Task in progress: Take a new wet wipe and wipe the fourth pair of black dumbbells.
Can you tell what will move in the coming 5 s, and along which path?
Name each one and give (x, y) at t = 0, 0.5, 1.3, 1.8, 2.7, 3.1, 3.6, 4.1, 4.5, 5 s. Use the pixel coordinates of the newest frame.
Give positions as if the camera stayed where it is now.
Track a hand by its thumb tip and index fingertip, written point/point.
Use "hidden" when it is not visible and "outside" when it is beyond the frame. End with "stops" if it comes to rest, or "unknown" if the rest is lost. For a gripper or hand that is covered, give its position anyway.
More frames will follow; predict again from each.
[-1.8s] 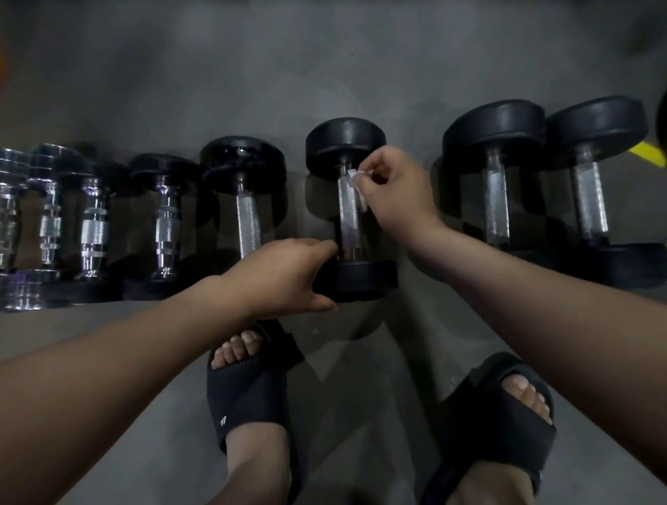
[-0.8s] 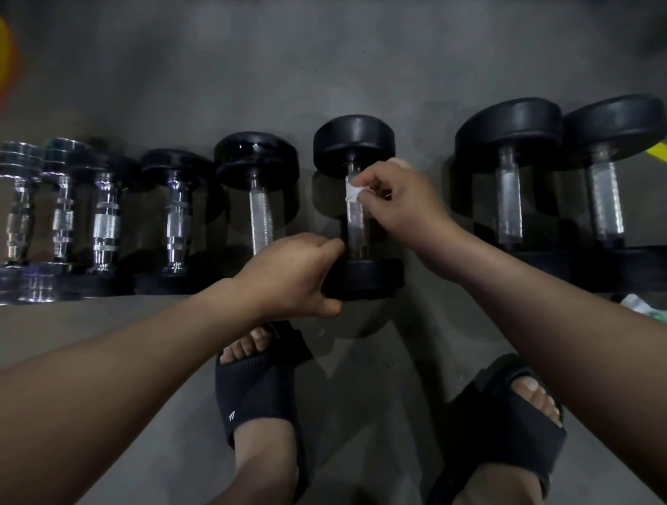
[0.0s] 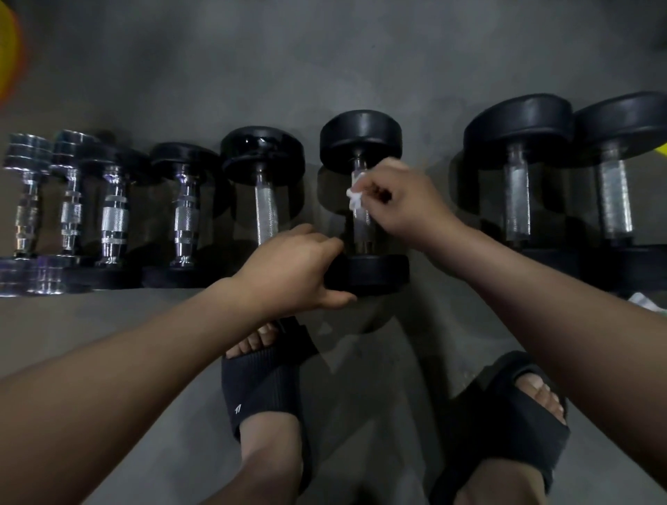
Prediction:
white wet wipe: (355, 201) (354, 237) (355, 231) (355, 223) (357, 220) (345, 213) (358, 189) (364, 213) (341, 218) (345, 194)
left hand: (354, 298)/(332, 262) (337, 302)/(317, 265) (338, 300)/(318, 263) (338, 300)/(315, 265) (339, 301)/(319, 265) (338, 301)/(318, 266) (338, 300)/(315, 265) (354, 292)/(319, 260) (350, 293)/(320, 261) (348, 289)/(329, 257)
right hand: (365, 198)/(355, 192) (358, 234)/(353, 231) (361, 246)/(360, 243) (354, 233)/(362, 230) (361, 225)/(366, 219) (347, 213)/(355, 217) (358, 184)/(364, 187) (361, 210)/(369, 212) (339, 220)/(343, 228) (343, 187)/(345, 187)

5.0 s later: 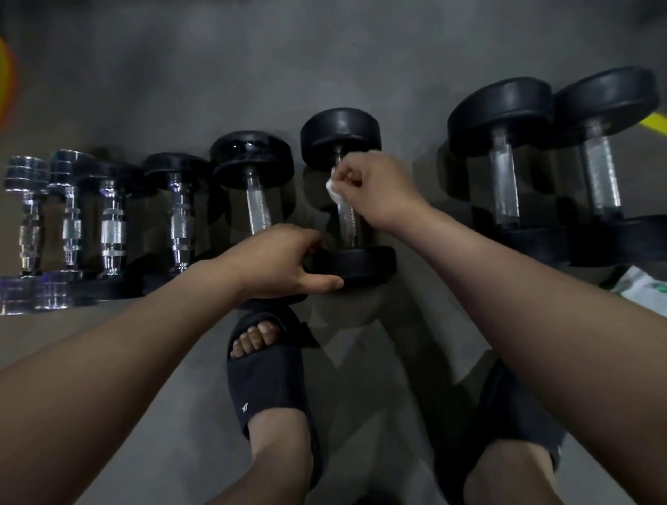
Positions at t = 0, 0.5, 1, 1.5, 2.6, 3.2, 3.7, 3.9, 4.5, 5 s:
white wet wipe: (335, 191) (348, 174) (367, 207) (410, 248) (413, 219) (368, 182) (341, 219) (339, 186) (342, 218) (344, 233)
small black dumbbell with metal handle: (346, 200) (350, 199) (348, 198) (350, 201) (380, 200) (364, 202) (347, 201) stops
left hand: (343, 282)/(323, 253) (350, 254)/(321, 258) (374, 243)/(345, 235) (339, 169)/(323, 182) (396, 212)/(388, 224) (376, 219)/(359, 225) (357, 260)/(348, 245) (358, 260)/(327, 256) (360, 260)/(317, 261) (359, 259)/(320, 260)
right hand: (332, 184)/(334, 183) (356, 176)/(359, 179) (377, 209)/(379, 193) (391, 204)/(393, 237) (411, 182)/(407, 204) (381, 174)/(377, 174) (352, 218)/(343, 211) (345, 175)/(338, 174) (346, 216)/(340, 213) (358, 235)/(344, 230)

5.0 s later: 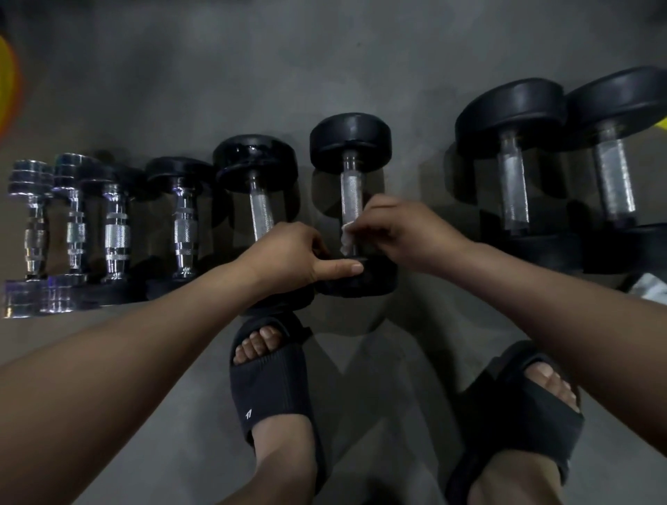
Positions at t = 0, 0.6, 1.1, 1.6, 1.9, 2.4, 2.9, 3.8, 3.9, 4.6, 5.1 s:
white wet wipe: (347, 238) (359, 196) (391, 201) (384, 230) (382, 192) (377, 198) (366, 186) (364, 191) (363, 216) (364, 190) (363, 200)
small black dumbbell with metal handle: (352, 206) (367, 206) (400, 205) (395, 204) (393, 205) (370, 206) (356, 206) stops
left hand: (362, 266)/(323, 265) (388, 266)/(341, 269) (373, 264)/(377, 252) (365, 259)/(368, 255) (387, 246)/(350, 260) (361, 259)/(348, 256) (355, 269)/(334, 263) (366, 264)/(328, 261) (364, 264)/(329, 262) (355, 234)/(329, 253) (353, 240)/(338, 252)
right hand: (362, 241)/(348, 235) (363, 185)/(353, 179) (393, 197)/(382, 191) (390, 235)/(377, 234) (394, 182)/(380, 177) (377, 186)/(382, 190) (359, 178)/(368, 178) (360, 183)/(363, 184) (361, 206)/(365, 210) (358, 185)/(367, 180) (357, 192)/(364, 192)

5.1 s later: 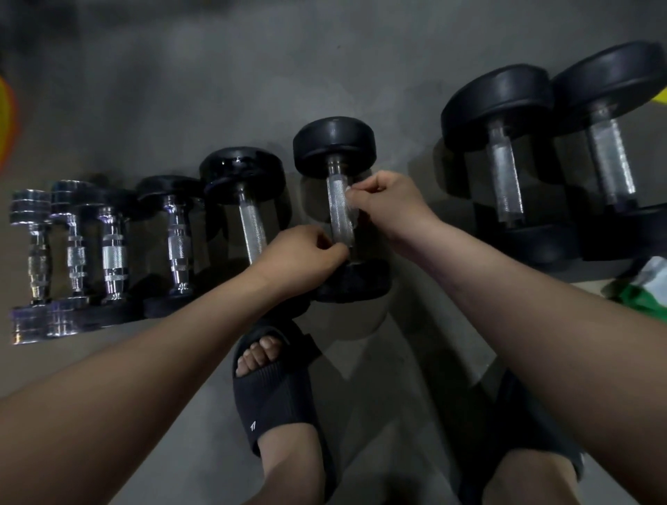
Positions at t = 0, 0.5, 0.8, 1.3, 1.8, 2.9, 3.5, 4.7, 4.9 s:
white wet wipe: (351, 203) (337, 221) (333, 216) (335, 216) (339, 190) (339, 197) (339, 213) (414, 219) (416, 195)
small black dumbbell with metal handle: (340, 210) (340, 212) (340, 212) (340, 212) (340, 212) (340, 212) (340, 212) (410, 204) (411, 203)
left hand: (344, 245)/(330, 258) (302, 232)/(309, 235) (347, 232)/(327, 216) (327, 214)/(325, 212) (320, 185)/(319, 192) (316, 199)/(321, 210) (315, 215)/(321, 235) (417, 205)/(405, 235) (421, 182)/(406, 223)
right hand: (344, 196)/(352, 195) (334, 211)/(346, 216) (341, 206)/(342, 198) (344, 209)/(348, 208) (355, 180)/(356, 185) (350, 186)/(354, 189) (350, 205)/(357, 210) (447, 199)/(447, 209) (432, 197)/(435, 201)

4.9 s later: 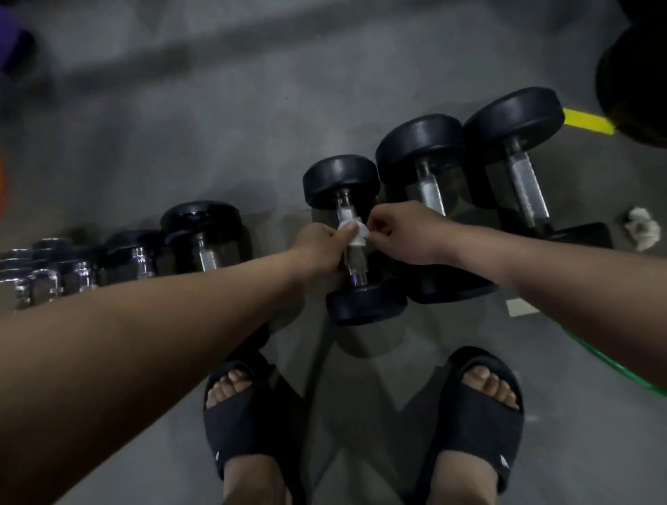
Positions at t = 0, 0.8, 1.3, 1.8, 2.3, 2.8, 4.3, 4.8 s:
white wet wipe: (354, 232) (350, 243) (355, 251) (356, 237) (355, 232) (358, 247) (317, 269) (325, 269)
small black dumbbell with metal handle: (352, 239) (352, 239) (352, 239) (352, 239) (352, 239) (353, 239) (305, 251) (308, 249)
left hand: (358, 221)/(349, 257) (354, 233)/(349, 246) (356, 247)/(343, 257) (360, 224)/(346, 245) (361, 224)/(348, 233) (364, 232)/(348, 250) (322, 242)/(309, 257) (326, 250)/(323, 261)
right hand: (367, 234)/(372, 237) (356, 240)/(363, 236) (364, 240)/(369, 242) (362, 229)/(371, 234) (383, 225)/(395, 232) (376, 245)/(381, 250) (336, 340)/(346, 295) (368, 334)/(366, 288)

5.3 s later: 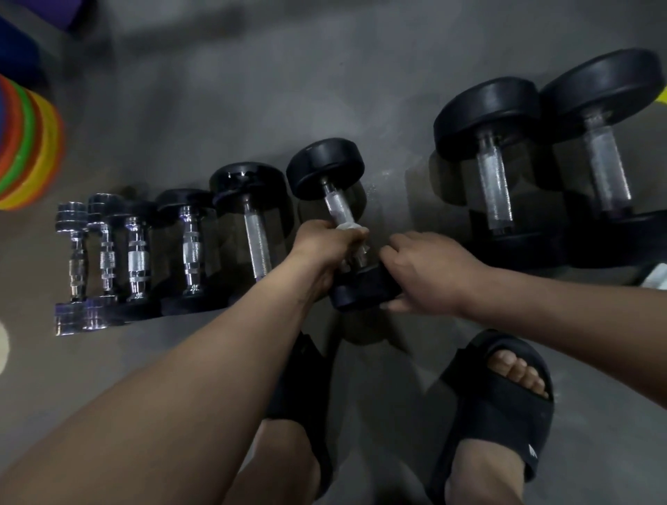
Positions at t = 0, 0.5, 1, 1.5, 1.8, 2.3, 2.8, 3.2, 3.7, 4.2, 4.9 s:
white wet wipe: (350, 228) (353, 216) (360, 225) (349, 217) (350, 212) (350, 216) (349, 218) (354, 228) (358, 224) (337, 222) (343, 207)
left hand: (368, 233)/(361, 236) (374, 219)/(356, 218) (370, 207)/(366, 227) (349, 219)/(340, 223) (318, 218)/(322, 214) (359, 209)/(348, 227) (345, 210)/(349, 215) (340, 219)/(329, 216) (337, 224)/(343, 220) (327, 249)/(332, 245) (326, 240)/(339, 244)
right hand: (380, 310)/(391, 267) (359, 311)/(375, 269) (369, 311)/(382, 271) (350, 209)/(364, 199) (369, 201)/(368, 204) (364, 221)/(362, 221) (356, 228)/(354, 205) (360, 227)/(366, 241) (363, 226)/(365, 208) (347, 219)/(346, 218) (355, 204)/(344, 198)

